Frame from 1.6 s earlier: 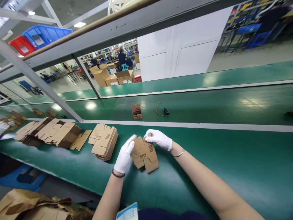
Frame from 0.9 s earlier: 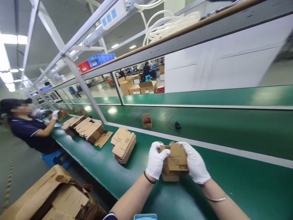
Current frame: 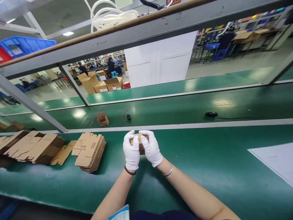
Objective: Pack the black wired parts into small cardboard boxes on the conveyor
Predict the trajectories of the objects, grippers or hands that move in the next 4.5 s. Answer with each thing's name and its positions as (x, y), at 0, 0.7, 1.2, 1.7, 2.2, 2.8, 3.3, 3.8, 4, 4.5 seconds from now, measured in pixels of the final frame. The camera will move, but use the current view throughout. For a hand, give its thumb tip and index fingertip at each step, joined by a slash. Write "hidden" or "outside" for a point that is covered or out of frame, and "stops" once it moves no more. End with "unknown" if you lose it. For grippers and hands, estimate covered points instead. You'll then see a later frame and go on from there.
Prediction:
small brown cardboard box: (139, 144) (127, 136) (142, 141) (130, 145) stops
black wired part: (211, 114) (211, 114) (211, 114) (178, 117) (148, 132) (147, 145) (146, 148) (137, 147) (138, 147) (123, 144)
left hand: (136, 135)/(136, 135) (135, 141)/(118, 132) (141, 149)/(130, 134) (131, 153)/(112, 142) unknown
right hand: (143, 135)/(140, 133) (144, 131)/(137, 130) (141, 151)/(138, 151) (175, 113)/(176, 112) (154, 132)/(152, 128) (157, 133)/(155, 133) (147, 134)/(147, 134) (148, 144)/(146, 145) (145, 142)/(145, 141) (136, 143)/(134, 144)

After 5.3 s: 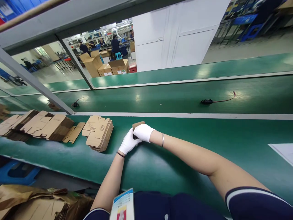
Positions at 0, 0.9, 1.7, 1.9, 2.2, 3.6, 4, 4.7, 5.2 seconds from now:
small brown cardboard box: (137, 128) (141, 114) (146, 96) stops
black wired part: hidden (142, 117) (146, 99) (146, 99) (146, 99) hidden hidden hidden hidden
small brown cardboard box: hidden hidden (143, 126) (155, 130) (157, 134) (149, 121) (150, 119) (146, 128) (147, 126)
black wired part: hidden hidden outside outside outside outside outside outside (191, 99)
left hand: (141, 139)/(137, 129) (118, 121)/(109, 110) (133, 113)/(131, 109) (147, 124)/(147, 118) (143, 121)/(140, 122) (152, 126)/(134, 112) (148, 126)/(134, 114) (143, 137)/(133, 122) (151, 137)/(145, 125)
right hand: (140, 135)/(139, 135) (148, 120)/(145, 119) (139, 113)/(144, 102) (149, 111)/(147, 106) (160, 111)/(151, 113) (161, 116)/(158, 109) (149, 123)/(142, 117) (173, 104)/(171, 104) (180, 105)/(181, 103)

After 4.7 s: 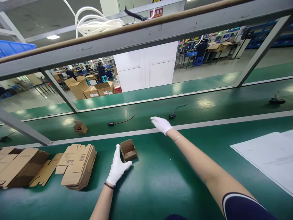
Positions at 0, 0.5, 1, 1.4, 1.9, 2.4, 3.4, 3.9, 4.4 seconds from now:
small brown cardboard box: (128, 150) (125, 150) (125, 150) (125, 150) (125, 150) (125, 150) (125, 150) (122, 146) hidden
black wired part: (172, 116) (159, 119) (135, 146) (142, 160) (123, 150) (137, 159) (127, 156) (119, 157) (120, 155)
left hand: (129, 160)/(118, 144) (135, 159)/(128, 146) (135, 140)/(137, 139) (144, 155)/(148, 148) (129, 145)/(128, 143) (147, 160)/(137, 138) (140, 157)/(119, 141) (131, 156)/(118, 143) unknown
right hand: (153, 122)/(151, 121) (159, 121)/(160, 119) (148, 150)/(146, 148) (146, 139)/(145, 141) (142, 161)/(139, 160) (138, 150)/(137, 146) (133, 147)/(129, 147) (127, 152)/(128, 154) (130, 154)/(130, 155)

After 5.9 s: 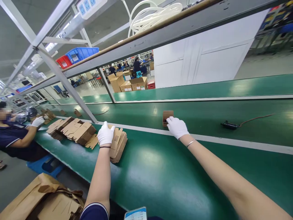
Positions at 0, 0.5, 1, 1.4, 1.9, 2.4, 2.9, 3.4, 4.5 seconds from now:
small brown cardboard box: (168, 118) (132, 115) stops
black wired part: (160, 122) (132, 117) (132, 117) (132, 117) (132, 117) (132, 117) (132, 117) (132, 117) hidden
small brown cardboard box: hidden (171, 154) (173, 161) (167, 144) (172, 149) (158, 140) (166, 146) (159, 148) (159, 148)
black wired part: outside outside outside outside outside outside outside (215, 112) (178, 144)
left hand: (115, 125)/(108, 122) (164, 148)/(161, 138) (153, 139)/(155, 143) (154, 135)/(158, 134) (162, 141)/(167, 141) (161, 147)/(145, 132) (163, 154)/(148, 136) (147, 157)/(133, 141) (168, 139)/(172, 137)
right hand: (168, 124)/(167, 122) (162, 134)/(163, 128) (176, 134)/(165, 134) (165, 140)/(165, 135) (173, 141)/(167, 142) (175, 138)/(168, 133) (164, 156)/(160, 154) (204, 117)/(207, 115) (186, 157)/(181, 150)

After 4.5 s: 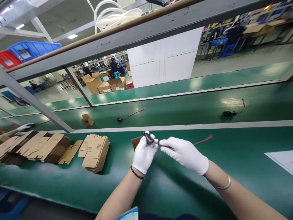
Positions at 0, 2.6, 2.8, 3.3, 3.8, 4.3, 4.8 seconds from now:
small brown cardboard box: (136, 144) hidden hidden (137, 144) (137, 146) (126, 114) (80, 122)
black wired part: (148, 138) hidden (131, 153) (134, 151) (136, 150) (128, 136) (117, 120)
right hand: (161, 147)/(158, 142) (137, 149)/(138, 150) (140, 149)/(139, 149) (144, 154)/(142, 154) (147, 149)/(145, 149) (130, 122)/(129, 120) (138, 129)/(136, 125)

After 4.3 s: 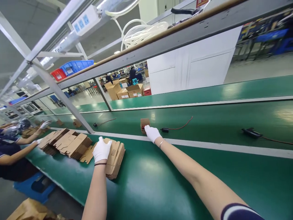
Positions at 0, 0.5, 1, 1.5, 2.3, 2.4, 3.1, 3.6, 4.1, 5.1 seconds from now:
small brown cardboard box: (145, 125) (105, 132) stops
black wired part: (148, 151) (138, 133) (138, 133) (138, 133) hidden hidden hidden hidden hidden hidden
small brown cardboard box: hidden (162, 165) (164, 172) (167, 165) (160, 156) (162, 152) (153, 161) stops
black wired part: (251, 133) (251, 133) (251, 133) (251, 133) (251, 133) (251, 133) (168, 130) (161, 150) (179, 175) (182, 192)
left hand: (110, 139)/(103, 138) (154, 154)/(154, 148) (147, 149)/(149, 152) (160, 151)/(162, 152) (157, 161)/(144, 145) (160, 161)/(148, 145) (152, 164)/(142, 150) (165, 147)/(161, 139) (188, 176)/(178, 153) (192, 199)/(181, 157)
right hand: (147, 132)/(146, 129) (157, 142)/(155, 137) (170, 148)/(160, 144) (170, 153)/(165, 150) (165, 151)/(154, 146) (160, 156)/(154, 151) (167, 131)/(172, 131) (173, 161)/(170, 152) (174, 152)/(173, 153) (176, 169)/(177, 173)

